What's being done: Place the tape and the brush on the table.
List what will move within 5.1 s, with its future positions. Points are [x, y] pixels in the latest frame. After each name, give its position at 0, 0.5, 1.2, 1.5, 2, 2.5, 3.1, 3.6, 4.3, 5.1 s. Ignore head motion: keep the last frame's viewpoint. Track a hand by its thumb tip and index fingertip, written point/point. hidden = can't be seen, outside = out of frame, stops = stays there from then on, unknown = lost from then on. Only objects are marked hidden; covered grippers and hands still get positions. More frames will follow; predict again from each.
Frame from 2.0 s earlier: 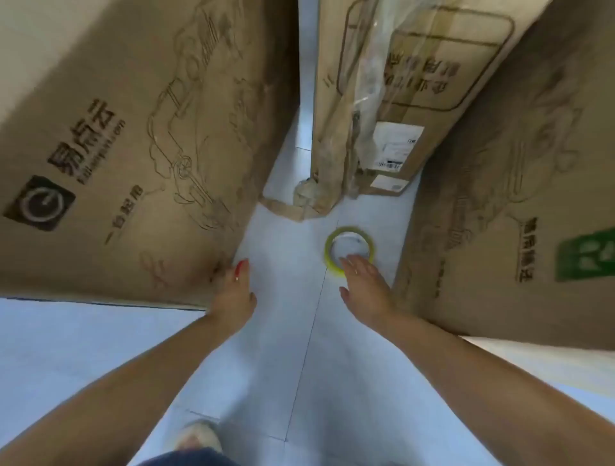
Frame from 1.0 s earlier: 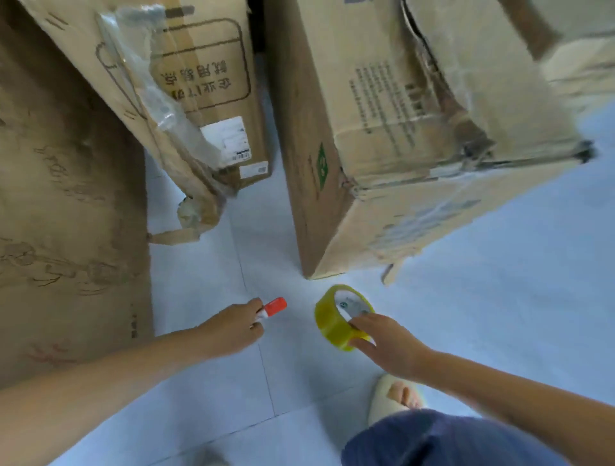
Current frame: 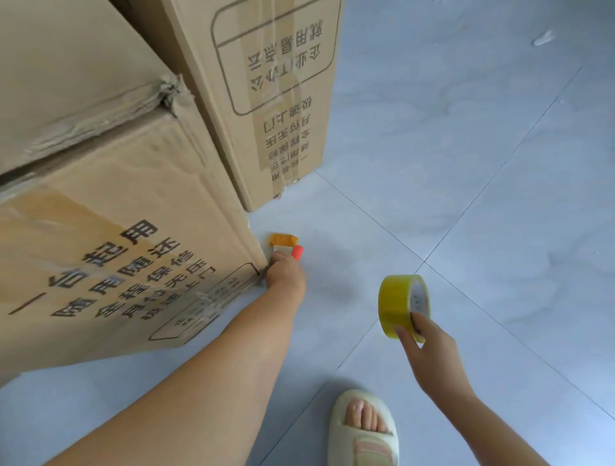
red-capped white marker: [296, 254] [302, 278] hidden hidden hidden hidden hidden hidden hidden hidden
wooden paintbrush with orange bristles: [283, 247] [299, 262] outside hidden hidden hidden hidden hidden hidden hidden
left hand: [282, 264]/[270, 250] [287, 287]/[278, 275] unknown
right hand: [399, 327]/[406, 337] [388, 328]/[391, 334] unknown

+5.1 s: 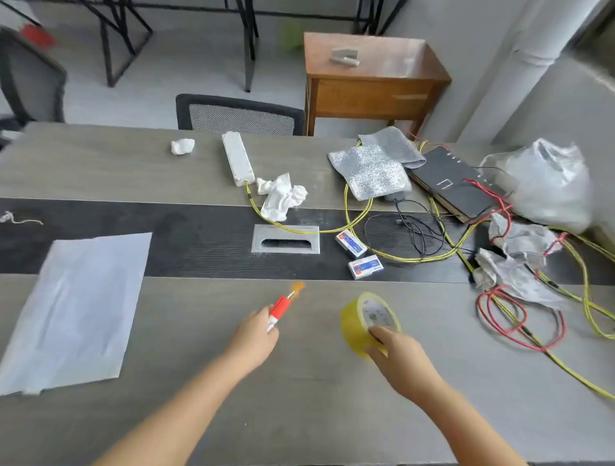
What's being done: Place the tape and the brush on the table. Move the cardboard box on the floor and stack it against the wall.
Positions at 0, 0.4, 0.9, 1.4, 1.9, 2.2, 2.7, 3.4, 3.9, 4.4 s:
yellow tape roll: [370, 324] [336, 287] [337, 286] [337, 287] [337, 287] [337, 287] hidden hidden hidden hidden
red-capped white marker: [276, 315] [280, 287] [277, 294] [267, 300] [267, 300] [267, 300] [267, 300] hidden hidden hidden
wooden paintbrush with orange bristles: [293, 292] [290, 270] [285, 269] [273, 275] [273, 275] [273, 275] [273, 275] hidden hidden hidden
left hand: [268, 325]/[278, 315] [283, 305]/[271, 280] [281, 298]/[267, 262] [222, 336]/[223, 299] outside/[207, 458] outside unknown
right hand: [366, 338]/[367, 340] [350, 344]/[338, 324] [328, 319]/[328, 305] [346, 332]/[356, 312] [356, 379]/[354, 339] [340, 448]/[316, 423] outside unknown

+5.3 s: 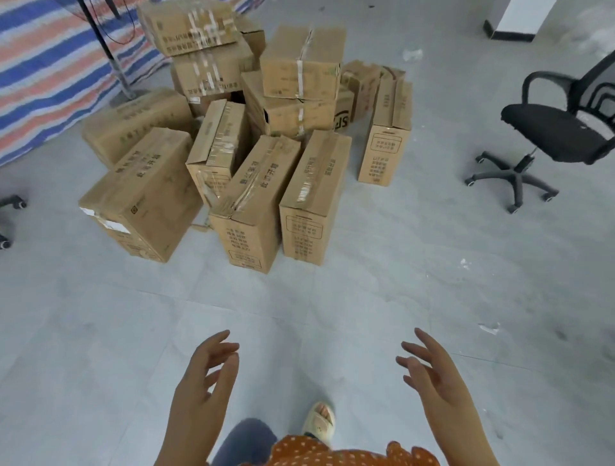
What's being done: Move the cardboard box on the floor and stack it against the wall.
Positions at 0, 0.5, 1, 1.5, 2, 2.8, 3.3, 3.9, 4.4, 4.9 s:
sealed narrow cardboard box: [314, 195] [314, 195] [314, 195] [321, 189] [333, 193] [338, 186] [346, 184] [376, 185] [360, 208] [295, 358]
left hand: [237, 361]/[238, 343] [283, 214]/[289, 194] [296, 161]/[297, 154] [282, 200]/[280, 203] [311, 195]/[308, 203] [319, 163]/[317, 166] [327, 147]/[322, 150] [393, 154]/[382, 155] [418, 198]/[403, 204] outside
right hand: [407, 365]/[411, 335] [393, 226]/[396, 206] [365, 169]/[364, 162] [319, 204]/[326, 208] [340, 211]/[344, 212] [358, 162]/[358, 161] [377, 139]/[375, 139] [449, 136]/[440, 134] [467, 159]/[452, 158] [412, 338]/[393, 334]

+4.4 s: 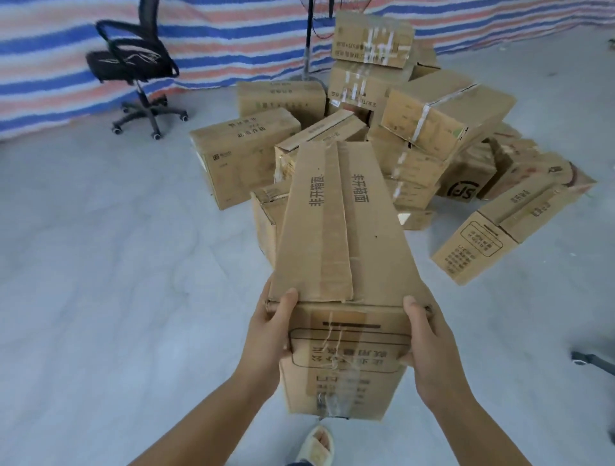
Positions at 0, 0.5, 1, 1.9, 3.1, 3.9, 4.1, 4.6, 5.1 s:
sealed narrow cardboard box: [344, 274] [147, 348] outside outside hidden hidden hidden hidden hidden
left hand: [291, 289]/[293, 287] outside outside unknown
right hand: [405, 297]/[400, 284] [93, 404]/[105, 386] outside unknown

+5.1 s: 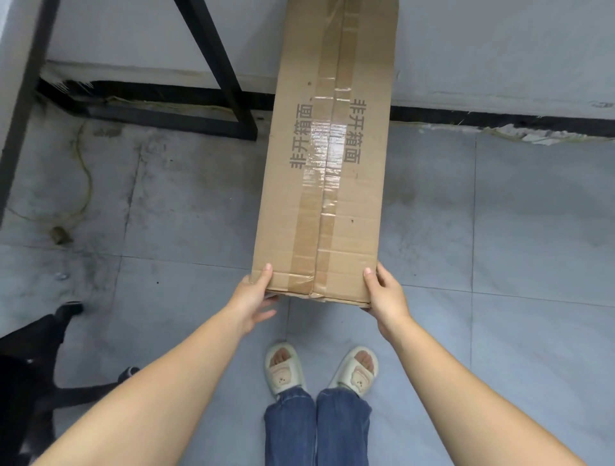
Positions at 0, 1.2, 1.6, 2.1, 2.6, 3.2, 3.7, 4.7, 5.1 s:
sealed narrow cardboard box: [326, 154] [321, 183] stops

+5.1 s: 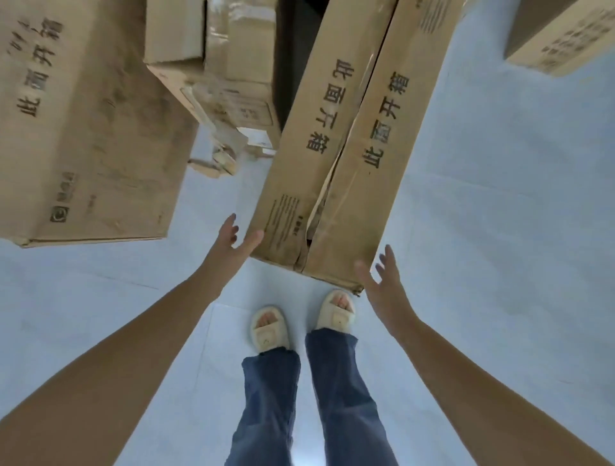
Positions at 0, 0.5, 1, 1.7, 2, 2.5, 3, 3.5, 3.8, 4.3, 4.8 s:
narrow cardboard box with torn seam: [351, 135] [348, 156] [350, 200] [459, 249] [477, 377] outside outside outside outside outside outside
left hand: [260, 228]/[235, 210] [281, 234]/[275, 216] [270, 275]/[269, 247] unknown
right hand: [355, 259]/[383, 241] [357, 250]/[371, 231] [463, 294]/[465, 257] unknown

